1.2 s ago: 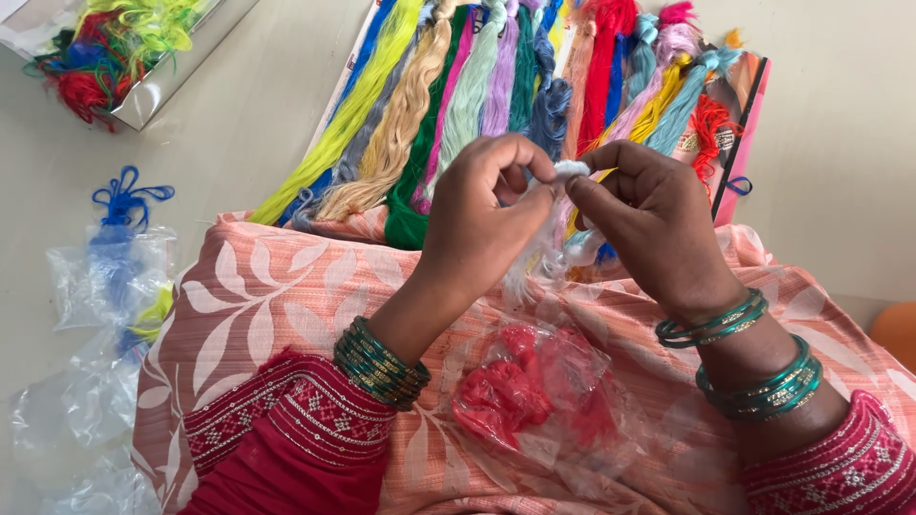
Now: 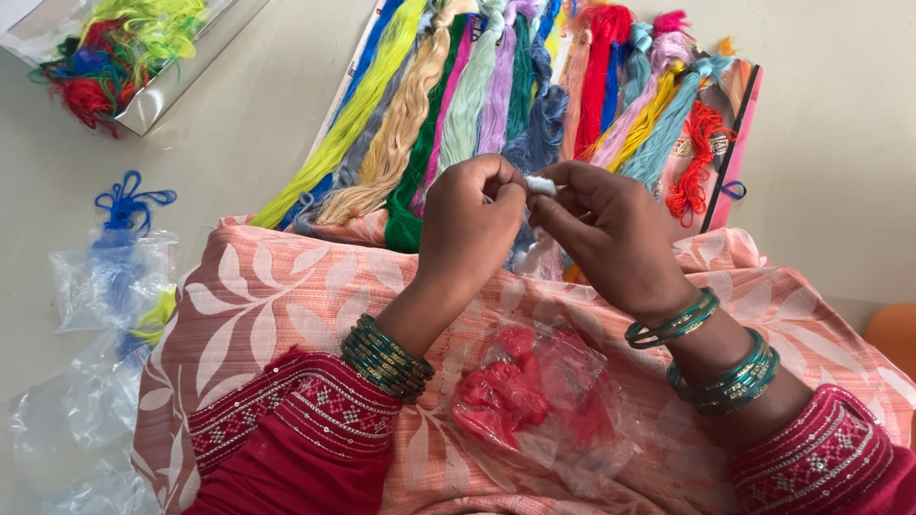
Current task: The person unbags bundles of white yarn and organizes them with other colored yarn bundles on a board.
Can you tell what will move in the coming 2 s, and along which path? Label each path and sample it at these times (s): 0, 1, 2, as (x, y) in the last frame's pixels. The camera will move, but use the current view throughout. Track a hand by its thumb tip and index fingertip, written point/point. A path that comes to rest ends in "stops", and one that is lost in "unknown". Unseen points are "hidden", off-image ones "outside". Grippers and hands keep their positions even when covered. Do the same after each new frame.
white yarn bundle: (540, 187) (556, 178) (549, 194)
left hand: (514, 184)/(520, 197) (549, 198)/(545, 190) (549, 204)/(538, 209)
right hand: (539, 202)/(535, 183) (561, 187)/(543, 178) (553, 201)/(548, 187)

